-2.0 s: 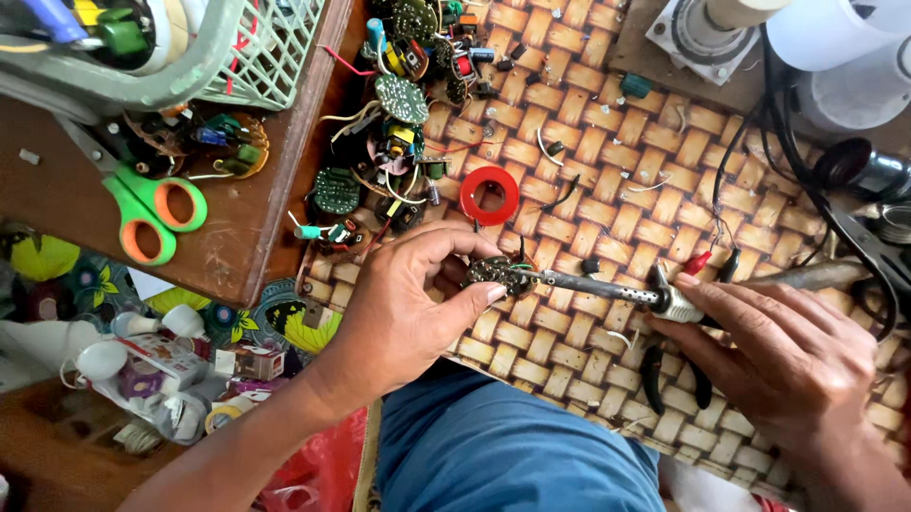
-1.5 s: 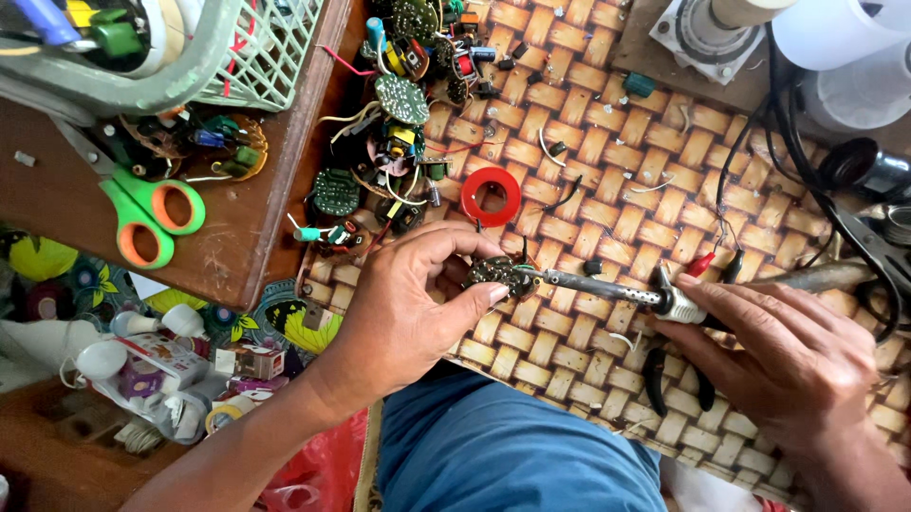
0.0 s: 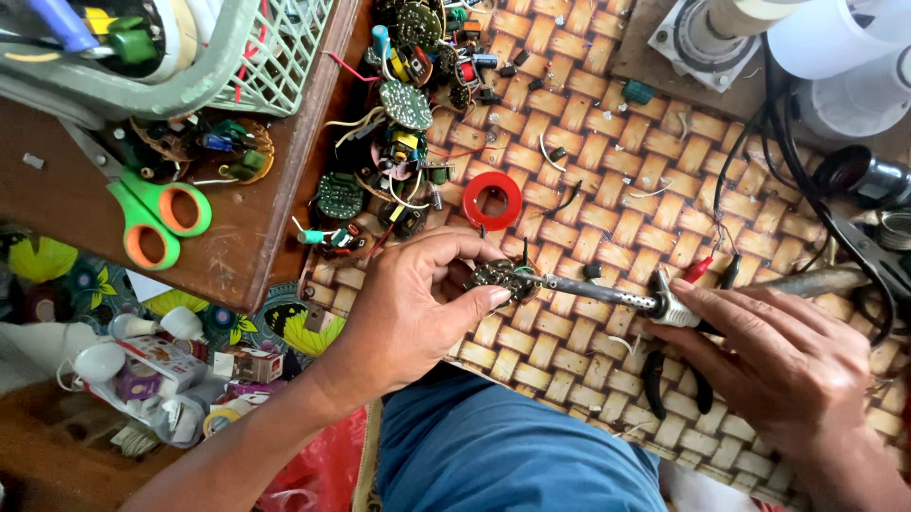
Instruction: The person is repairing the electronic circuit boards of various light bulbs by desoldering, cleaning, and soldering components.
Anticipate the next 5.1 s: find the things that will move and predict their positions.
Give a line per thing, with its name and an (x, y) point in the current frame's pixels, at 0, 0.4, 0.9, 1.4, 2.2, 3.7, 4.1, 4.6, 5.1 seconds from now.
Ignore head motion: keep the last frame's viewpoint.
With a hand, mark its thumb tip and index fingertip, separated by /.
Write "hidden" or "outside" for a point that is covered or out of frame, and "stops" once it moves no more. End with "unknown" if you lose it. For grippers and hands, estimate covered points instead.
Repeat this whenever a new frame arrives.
soldering iron: (672, 307) (672, 311) (674, 312) (677, 313) (699, 230) (586, 73) stops
small circuit board with blue capacitor: (503, 277) (504, 280) (502, 281) (502, 281) (456, 261) (442, 250) (459, 251) (452, 254) (443, 259)
left hand: (502, 292)/(502, 260) (500, 295)/(502, 262) (497, 297)/(503, 267) (497, 299)/(503, 267) (455, 284)/(456, 236) (457, 264)/(443, 238) (476, 267)/(460, 245) (482, 274)/(461, 255) (476, 293)/(445, 263)
right hand: (650, 325)/(680, 291) (650, 327)/(683, 298) (655, 329)/(686, 302) (657, 332)/(689, 303) (700, 268)/(720, 207) (657, 215)/(671, 207) (726, 207)/(734, 196) (609, 291)/(610, 268) (618, 287)/(610, 272)

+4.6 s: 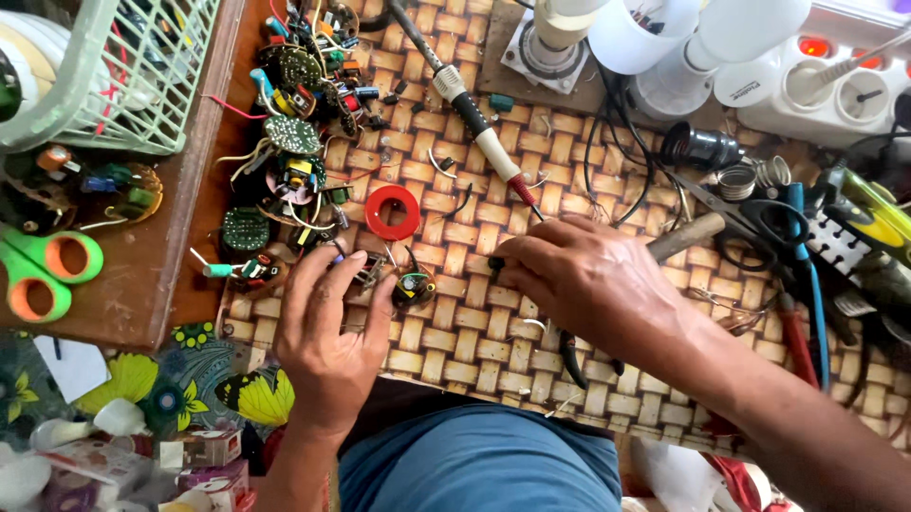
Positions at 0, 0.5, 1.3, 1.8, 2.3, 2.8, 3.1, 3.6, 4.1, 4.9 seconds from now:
small black electronic component: (495, 263) (497, 263) (486, 340) (486, 324) (496, 290) (490, 273) (483, 259) stops
left hand: (387, 278)/(360, 261) (377, 293)/(342, 269) (480, 350)/(477, 332) (474, 339)/(472, 321) (482, 314)/(470, 294) (476, 309)/(473, 283) (479, 306)/(471, 287) (459, 287)/(459, 274) (484, 295)/(477, 280) (454, 338)/(451, 321)
right hand: (504, 274)/(504, 254) (512, 269)/(503, 257) (501, 326)/(499, 343) (500, 321)/(500, 326) (505, 286)/(509, 294) (492, 267)/(494, 265) (502, 231)/(503, 218) (499, 194)/(505, 155) (507, 187)/(517, 147) (485, 246)/(488, 236)

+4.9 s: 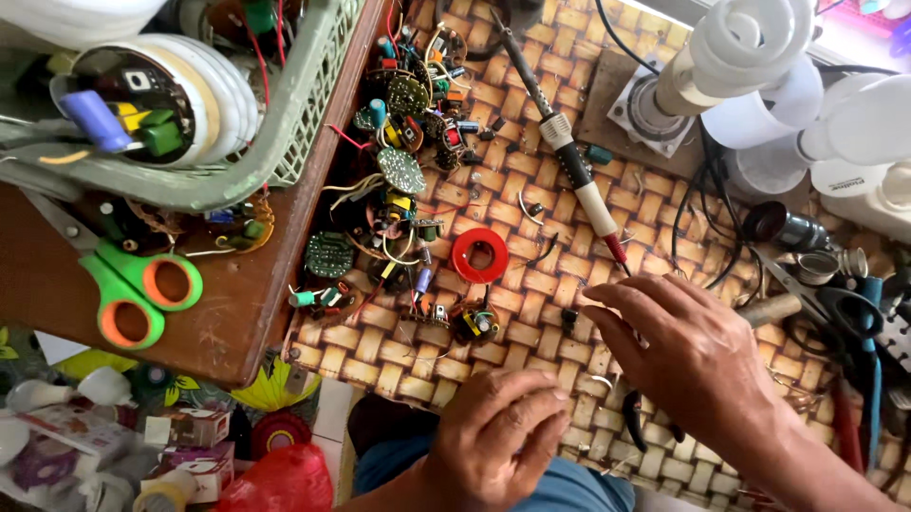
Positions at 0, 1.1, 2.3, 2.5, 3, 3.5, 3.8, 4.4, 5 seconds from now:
small black electronic component: (569, 316) (576, 315) (565, 316) (565, 321) (564, 321) (524, 313) (520, 315) (522, 364) (519, 371)
knife with wooden handle: (752, 314) (709, 342) (754, 294) stops
left hand: (567, 416)/(564, 397) (602, 333)/(601, 319) (481, 398)/(491, 363) (451, 394)/(456, 360) (505, 404)/(505, 371) (482, 385)/(485, 355) (484, 370)/(484, 346) (513, 374)/(518, 360) (525, 383)/(517, 365)
right hand: (586, 311)/(590, 300) (757, 351)/(735, 309) (587, 338)/(588, 315) (583, 334)/(583, 317) (577, 333)/(577, 317) (539, 324)/(529, 311) (528, 329)/(517, 310) (544, 371)/(525, 351) (547, 372)/(528, 355)

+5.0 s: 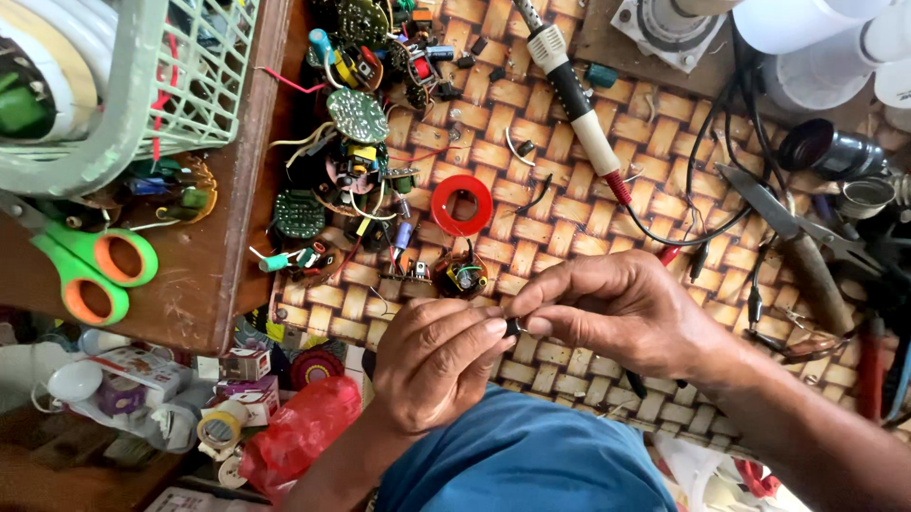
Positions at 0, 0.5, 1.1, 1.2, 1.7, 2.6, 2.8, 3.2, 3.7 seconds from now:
small black electronic component: (512, 326) (523, 324) (511, 326) (513, 325) (537, 314) hidden hidden hidden hidden
left hand: (507, 346)/(498, 328) (516, 343)/(512, 329) (498, 339)/(492, 326) (499, 340)/(494, 327) (525, 332)/(518, 322) (453, 251)/(445, 239) (447, 241)/(439, 229) (443, 235)/(433, 221) (437, 230)/(433, 216)
right hand: (536, 330)/(518, 312) (538, 325)/(518, 315) (541, 331)/(509, 315) (538, 330)/(510, 319) (557, 310)/(531, 316) (493, 119)/(456, 67) (492, 136)/(460, 97) (489, 80)/(468, 38) (466, 97)/(447, 88)

